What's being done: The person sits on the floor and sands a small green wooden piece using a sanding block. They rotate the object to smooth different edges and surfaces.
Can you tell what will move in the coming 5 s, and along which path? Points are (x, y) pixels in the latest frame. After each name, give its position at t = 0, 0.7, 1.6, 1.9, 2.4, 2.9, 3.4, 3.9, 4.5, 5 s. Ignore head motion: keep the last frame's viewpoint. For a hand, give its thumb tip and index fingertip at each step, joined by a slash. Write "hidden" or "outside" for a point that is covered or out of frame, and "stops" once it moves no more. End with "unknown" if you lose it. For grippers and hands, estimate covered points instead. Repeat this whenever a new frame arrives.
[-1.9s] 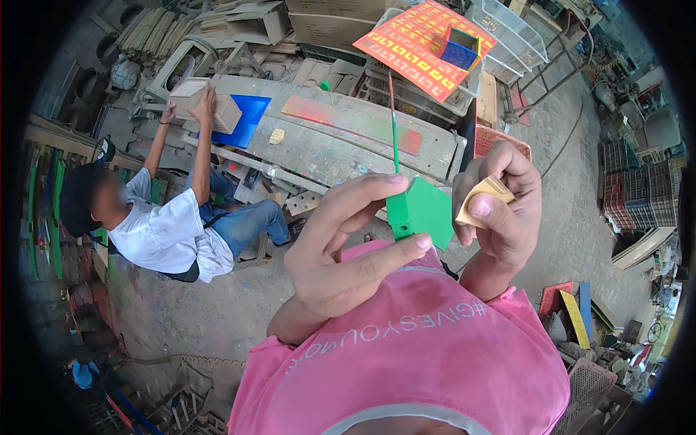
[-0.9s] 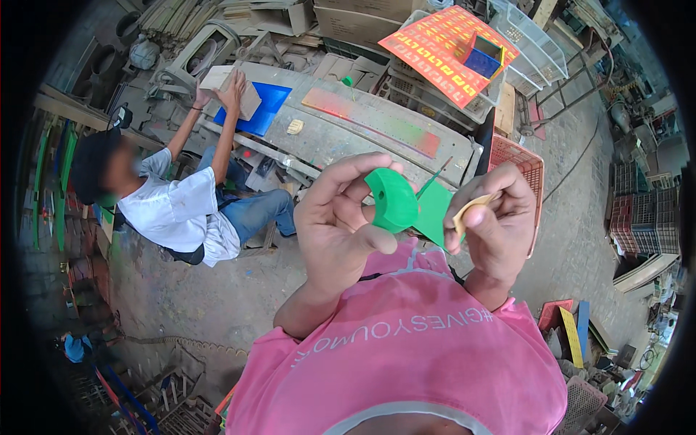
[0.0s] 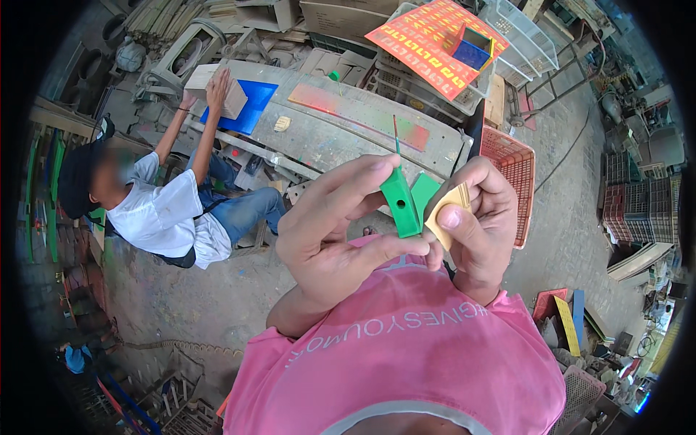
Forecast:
green wooden piece on a stick: (400, 202) (409, 195) (414, 173) (412, 167) (431, 159) (433, 163) (419, 158) (403, 173) (389, 188) (380, 190)
folded yellow sandpaper: (448, 213) (452, 200) (467, 180) (467, 168) (456, 169) (472, 154) (475, 167) (449, 169) (416, 198) (413, 204)
left hand: (419, 240)/(383, 160) (421, 235)/(388, 150) (411, 197)/(409, 127) (410, 187)/(403, 121) (440, 201)/(415, 95) (439, 202)/(417, 105) (416, 189)/(407, 138) (407, 208)/(378, 133) (397, 215)/(371, 156) (392, 218)/(357, 158)
right hand: (441, 212)/(454, 196) (441, 199)/(464, 180) (442, 191)/(468, 173) (447, 174)/(469, 161) (444, 178)/(460, 159) (452, 147)/(474, 144) (469, 163)/(481, 145) (429, 208)/(442, 161) (404, 211)/(388, 180) (407, 230)/(389, 196)

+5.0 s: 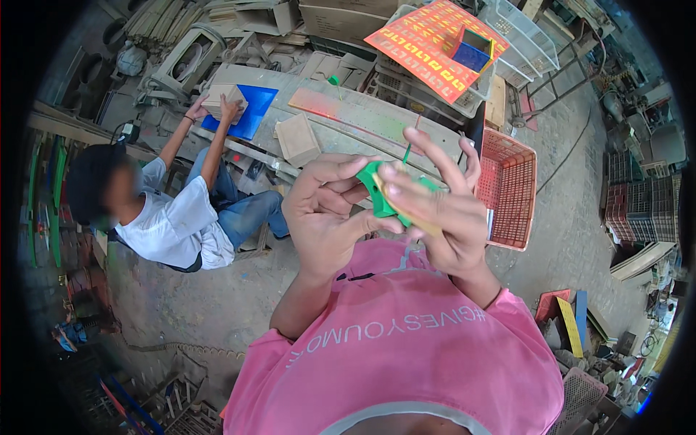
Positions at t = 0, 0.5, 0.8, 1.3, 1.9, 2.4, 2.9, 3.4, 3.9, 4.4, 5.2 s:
green wooden piece on a stick: (377, 190) (374, 197) (377, 206) (382, 224) (392, 236) (399, 228) (393, 224) (386, 199) (384, 173) (390, 184) (372, 169)
folded yellow sandpaper: (409, 203) (467, 196) (413, 217) (428, 208) (441, 222) (452, 210) (433, 207) (430, 177) (472, 145) (429, 198) (404, 202)
left hand: (390, 218)/(354, 160) (367, 211)/(366, 159) (357, 208)/(374, 183) (357, 224)/(370, 207) (384, 224)/(390, 219) (393, 229)/(393, 200) (389, 219)/(393, 166) (370, 182)/(387, 163) (366, 171)/(362, 147) (397, 194)/(390, 167) (363, 178)/(367, 150)
right hand: (404, 229)/(385, 196) (461, 204)/(456, 176) (415, 234)/(398, 208) (416, 219)/(406, 203) (430, 223)/(423, 208) (444, 230)/(431, 216) (433, 206)/(414, 199) (429, 200)/(410, 184) (459, 151)/(460, 131) (417, 197)/(409, 182) (406, 205)/(388, 186)

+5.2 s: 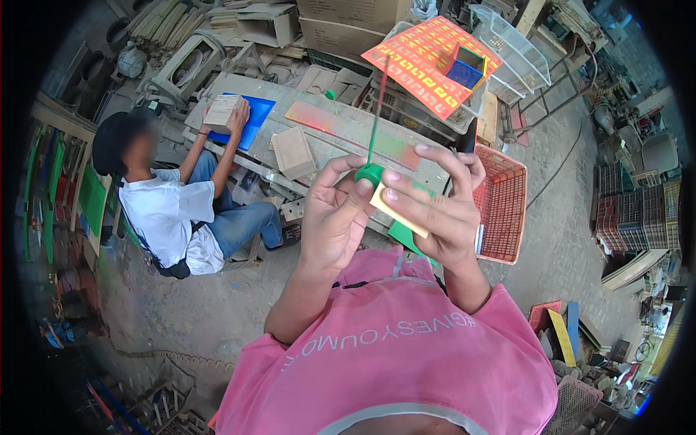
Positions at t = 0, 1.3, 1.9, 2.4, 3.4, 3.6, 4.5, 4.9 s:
green wooden piece on a stick: (370, 176) (390, 200) (388, 209) (400, 197) (389, 216) (383, 216) (388, 230) (389, 236)
folded yellow sandpaper: (400, 209) (419, 233) (443, 227) (427, 213) (431, 206) (424, 211) (435, 219) (432, 222)
left hand: (360, 185)/(365, 158) (368, 191)/(384, 180) (385, 211)/(378, 173) (402, 229)/(392, 163) (387, 250)/(370, 198) (384, 250)/(363, 199) (387, 257)/(375, 212) (388, 259)/(376, 221)
right hand: (401, 212)/(385, 193) (419, 242)/(411, 232) (418, 246)/(417, 222) (411, 227)/(410, 196) (430, 227)/(400, 225) (429, 217)/(403, 210) (423, 231)/(416, 225) (421, 238)/(414, 227)

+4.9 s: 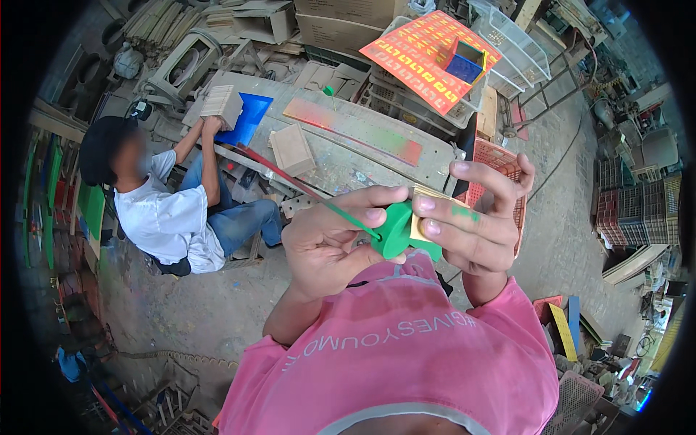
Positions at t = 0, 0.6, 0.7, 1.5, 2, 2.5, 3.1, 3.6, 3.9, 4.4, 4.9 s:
green wooden piece on a stick: (394, 229) (392, 232) (389, 232) (383, 195) (378, 184) (371, 198) (373, 194) (364, 192) (381, 205) (369, 187) (373, 186)
folded yellow sandpaper: (437, 215) (421, 211) (413, 212) (422, 202) (421, 205) (399, 186) (377, 212) (394, 195) (394, 187) (385, 200) (407, 186)
left hand: (393, 254)/(381, 214) (394, 265)/(379, 204) (391, 263)/(374, 199) (388, 213)/(373, 172) (368, 197)/(364, 166) (375, 230)/(367, 165) (372, 234)/(368, 175) (370, 228)/(357, 163) (377, 235)/(373, 177) (376, 213)/(363, 177) (379, 208)/(361, 178)
right hand: (426, 231)/(419, 221) (421, 231)/(400, 217) (410, 232)/(390, 222) (422, 221)/(406, 205) (421, 218)/(404, 205) (400, 201)/(383, 186) (386, 221)/(362, 210) (395, 213)/(380, 189) (397, 204)/(380, 187) (397, 211)/(374, 199) (413, 206)/(388, 194)

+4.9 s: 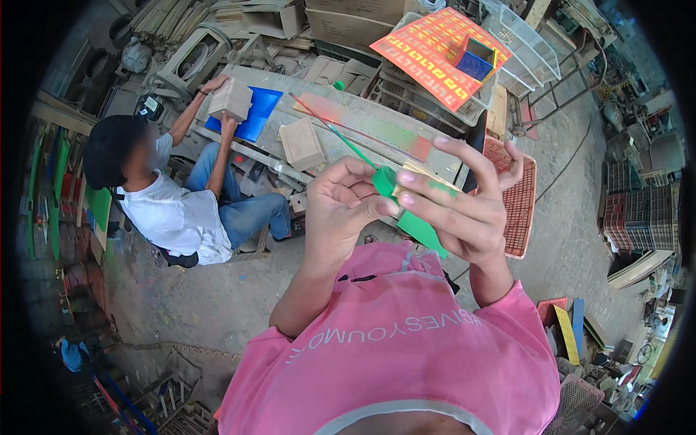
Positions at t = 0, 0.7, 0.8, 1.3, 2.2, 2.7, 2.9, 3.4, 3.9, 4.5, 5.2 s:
green wooden piece on a stick: (386, 184) (380, 179) (376, 176) (386, 195) (370, 200) (368, 200) (372, 198) (374, 185) (380, 185) (386, 203) (345, 180)
folded yellow sandpaper: (421, 185) (414, 182) (426, 188) (410, 212) (420, 184) (431, 183) (434, 164) (417, 203) (438, 204) (410, 209) (405, 168)
left hand: (392, 205)/(375, 176) (360, 199)/(376, 164) (356, 194)/(375, 156) (379, 222)/(384, 156) (350, 228)/(378, 165) (345, 230)/(379, 165) (350, 228)/(381, 160) (369, 227)/(371, 151) (375, 234)/(372, 151) (384, 242)/(382, 168) (333, 201)/(355, 173)
right hand: (426, 205)/(402, 192) (425, 197)/(408, 187) (435, 199)/(421, 187) (411, 233)/(407, 207) (415, 218)/(408, 191) (414, 215)/(406, 189) (423, 204)/(416, 178) (404, 240)/(391, 217) (433, 224)/(447, 184) (404, 211)/(426, 198) (396, 166)/(404, 164)

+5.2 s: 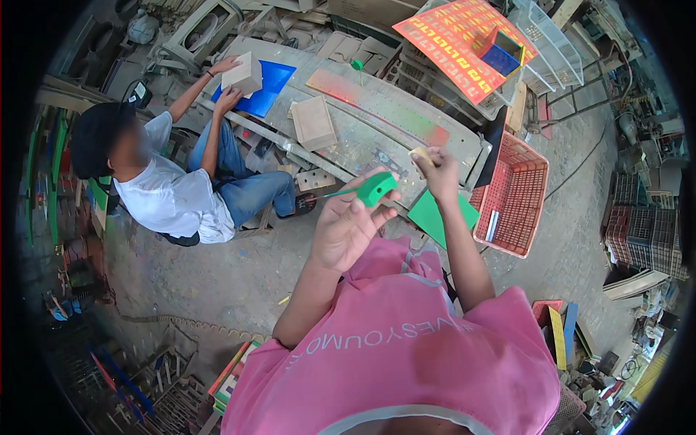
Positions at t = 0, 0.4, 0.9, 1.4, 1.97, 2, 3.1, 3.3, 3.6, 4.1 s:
green wooden piece on a stick: (376, 189) (344, 110) (358, 96) (425, 123) (428, 126) (428, 124) (418, 102) stops
folded yellow sandpaper: (422, 158) (384, 168) (363, 131) stops
green wooden piece on a stick: (357, 64) (357, 64) (357, 64) (357, 64) (357, 64) (357, 64) (360, 69) (356, 56) (303, 74) (271, 95)
left hand: (355, 203)/(379, 170) (343, 162)/(359, 157) (361, 143)/(391, 168) (295, 156)/(311, 162) (272, 167)/(285, 170) (272, 167)/(284, 171) (269, 179)/(277, 177) (272, 176)/(277, 173) (286, 126)/(277, 107) (312, 142)/(315, 132)
right hand: (416, 158)/(424, 156) (380, 170)/(384, 153) (355, 154)/(350, 145) (413, 128)/(413, 127) (415, 134)/(415, 131) (415, 134)/(415, 132) (370, 92)/(373, 90) (369, 83)/(369, 81) (352, 120)/(348, 120) (347, 142)/(344, 140)

